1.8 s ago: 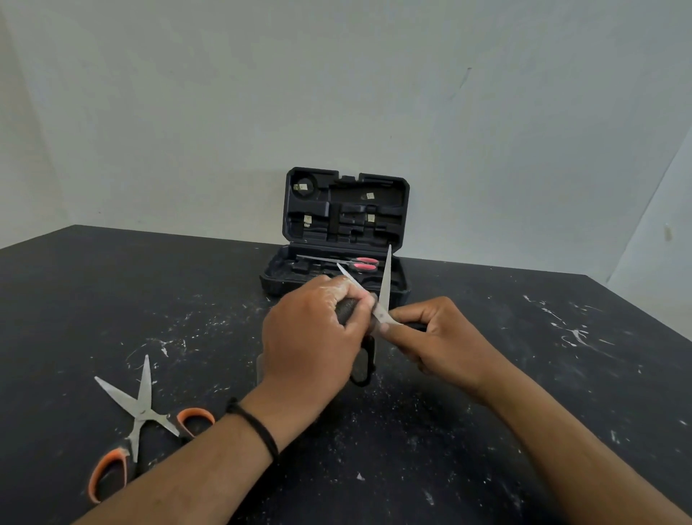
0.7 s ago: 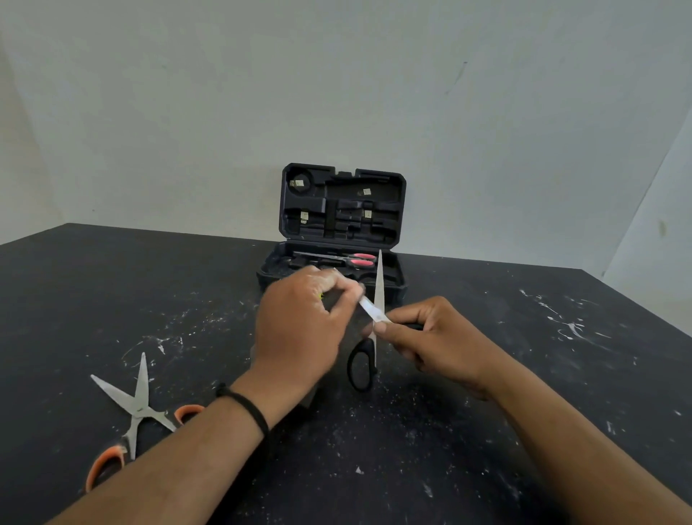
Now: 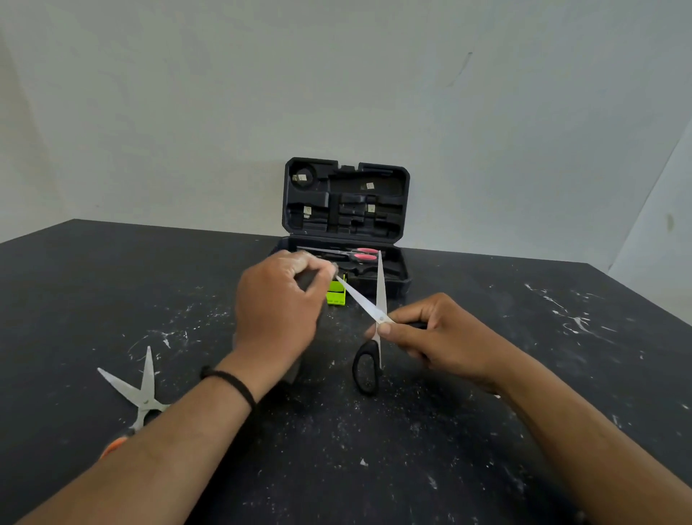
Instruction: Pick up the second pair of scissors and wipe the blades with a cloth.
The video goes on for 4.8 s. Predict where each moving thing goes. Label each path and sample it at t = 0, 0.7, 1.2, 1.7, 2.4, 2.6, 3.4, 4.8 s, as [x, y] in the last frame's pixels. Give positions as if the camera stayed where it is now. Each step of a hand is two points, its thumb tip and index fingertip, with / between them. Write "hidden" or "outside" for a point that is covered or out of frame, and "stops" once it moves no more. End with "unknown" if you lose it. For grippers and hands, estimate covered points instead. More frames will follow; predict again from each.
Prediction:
black-handled scissors: [382, 318] [382, 317] [381, 313] [378, 315] [397, 297] [391, 300] [379, 307] [384, 308]
dark gray cloth: [293, 368] [320, 293] [340, 302] [328, 289] [343, 297] [354, 309] [340, 289] [348, 299]
left hand: [330, 265]/[333, 272] [345, 276]/[345, 283] [367, 287]/[367, 289] [350, 272]/[349, 277] [372, 283]/[370, 281] [386, 299]/[382, 299] [360, 269]/[362, 278] [367, 282]/[367, 291]
right hand: [380, 324]/[369, 336] [380, 323]/[372, 338] [378, 319]/[375, 339] [377, 322]/[378, 343] [392, 301]/[386, 322] [394, 305]/[399, 331] [378, 306]/[379, 341] [389, 311]/[378, 336]

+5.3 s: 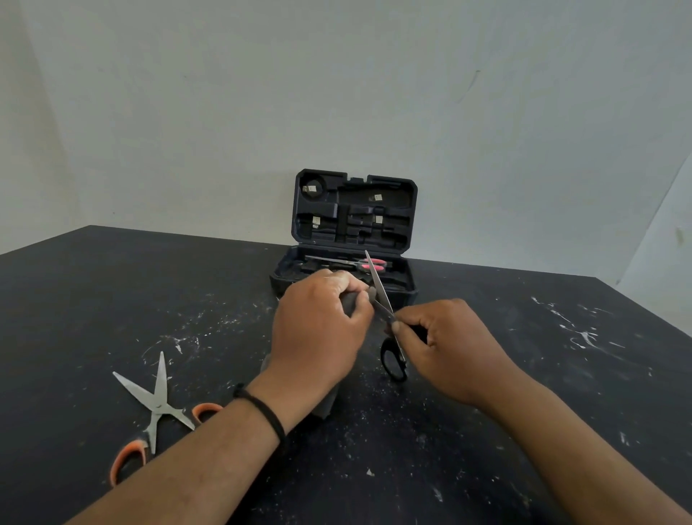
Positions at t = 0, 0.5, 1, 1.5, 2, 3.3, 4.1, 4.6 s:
black-handled scissors: [389, 317] [396, 312] [393, 307] [387, 297] [390, 300] [338, 277] [349, 299] [347, 300]
dark gray cloth: [327, 401] [323, 398] [324, 401] [267, 371] [270, 370] [332, 369] [415, 398] [419, 387]
left hand: [363, 291]/[368, 293] [370, 292]/[375, 292] [400, 319]/[377, 341] [392, 313]/[371, 328] [394, 312]/[384, 311] [345, 283]/[358, 296] [349, 294]/[359, 324] [345, 294]/[359, 324]
right hand: [395, 320]/[413, 351] [400, 312]/[380, 335] [395, 308]/[382, 311] [386, 304]/[393, 297] [403, 312]/[380, 312] [353, 334]/[373, 353] [371, 323]/[362, 301] [397, 303]/[383, 295]

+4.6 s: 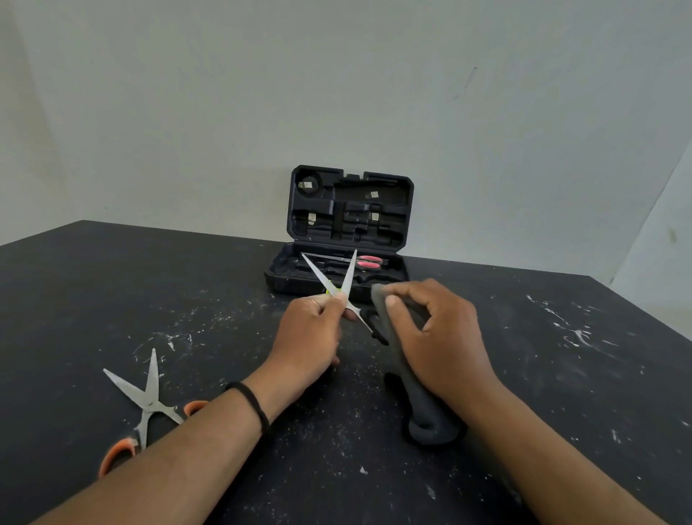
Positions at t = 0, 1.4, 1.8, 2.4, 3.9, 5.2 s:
black-handled scissors: [342, 298] [318, 289] [349, 303] [363, 308] [372, 319] [370, 315]
dark gray cloth: [413, 384] [443, 421] [424, 408] [425, 395] [439, 394] [439, 397]
left hand: [340, 291]/[354, 321] [316, 284]/[334, 307] [331, 299]/[348, 336] [368, 311]/[372, 341] [373, 316]/[382, 341] [372, 317]/[385, 340]
right hand: [392, 301]/[378, 293] [378, 343]/[370, 349] [367, 316]/[359, 298] [382, 314]/[369, 300] [389, 309]/[377, 298] [409, 303]/[386, 298]

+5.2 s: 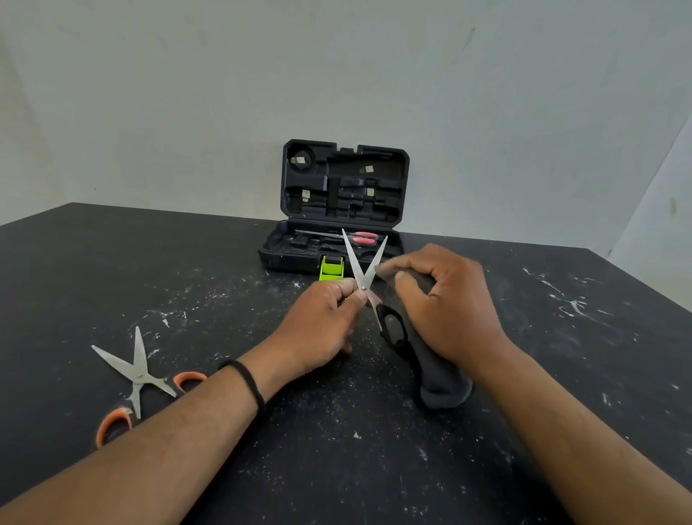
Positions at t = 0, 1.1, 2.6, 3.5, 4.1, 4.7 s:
black-handled scissors: [363, 288] [373, 293] [376, 278] [355, 277] [344, 276] [355, 281]
dark gray cloth: [432, 366] [436, 349] [434, 347] [437, 357] [411, 376] [416, 381]
left hand: [366, 290]/[378, 312] [371, 297]/[385, 318] [372, 280]/[364, 286] [351, 279]/[373, 299] [317, 250]/[341, 283] [320, 238]/[366, 297]
right hand: [403, 274]/[380, 270] [402, 266]/[397, 249] [426, 237]/[410, 227] [402, 254]/[385, 248] [361, 285]/[345, 269] [362, 288]/[343, 271]

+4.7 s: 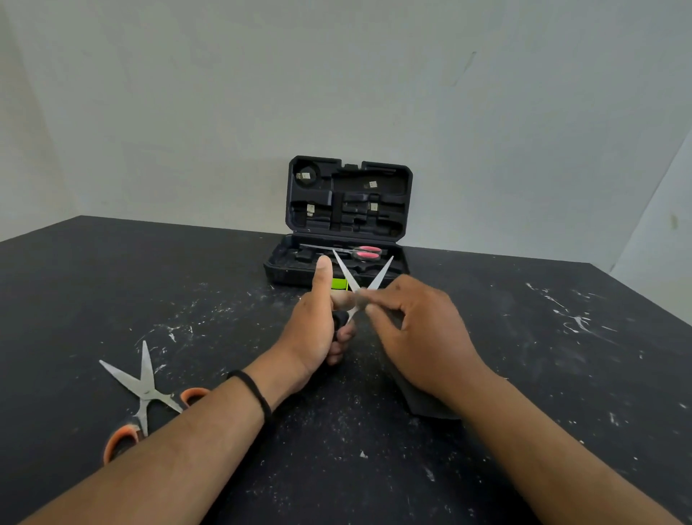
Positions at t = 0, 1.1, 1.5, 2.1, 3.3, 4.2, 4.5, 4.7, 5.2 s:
black-handled scissors: [360, 297] [377, 303] [404, 290] [407, 290] [397, 305] [394, 309] [388, 305] [386, 303] [382, 301]
dark gray cloth: [422, 398] [393, 376] [359, 358] [348, 327] [352, 297] [386, 328] [381, 321] [375, 317] [374, 312]
left hand: [326, 255]/[371, 313] [354, 323]/[384, 268] [307, 267]/[323, 270] [334, 278]/[345, 268] [362, 288]/[367, 264] [407, 324]/[397, 310] [398, 313]/[381, 312] [393, 307]/[376, 305] [387, 301]/[374, 303]
right hand: [367, 304]/[349, 288] [365, 311]/[360, 316] [392, 287]/[397, 316] [402, 291]/[388, 297] [406, 303]/[382, 314] [405, 301]/[392, 316] [397, 293]/[388, 316] [393, 290]/[387, 308] [392, 291]/[382, 311]

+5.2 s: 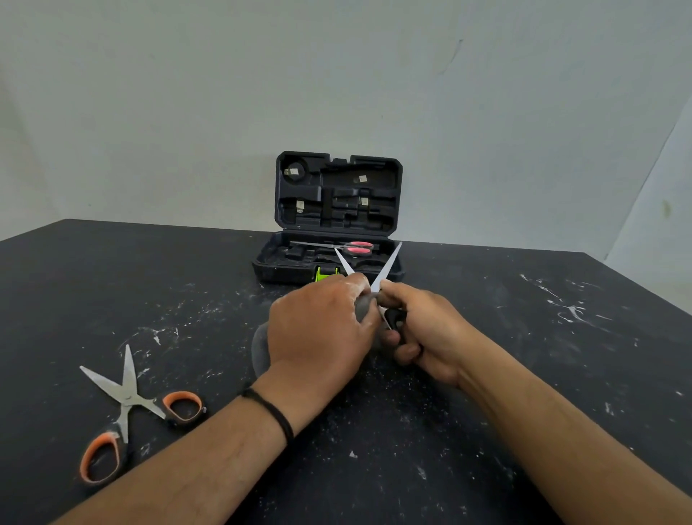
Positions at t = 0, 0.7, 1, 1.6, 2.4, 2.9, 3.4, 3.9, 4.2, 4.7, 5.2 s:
dark gray cloth: [363, 307] [354, 314] [334, 315] [350, 317] [350, 321] [353, 299] [344, 304] [352, 299] [344, 296] [340, 288] [353, 303]
left hand: [376, 296]/[363, 299] [375, 304]/[367, 296] [351, 317]/[344, 319] [370, 310]/[371, 300] [370, 315]/[370, 306] [368, 287]/[365, 290] [357, 292]/[350, 296] [371, 285]/[368, 285] [364, 283]/[362, 282] [359, 275]/[357, 276] [374, 289]/[372, 287]

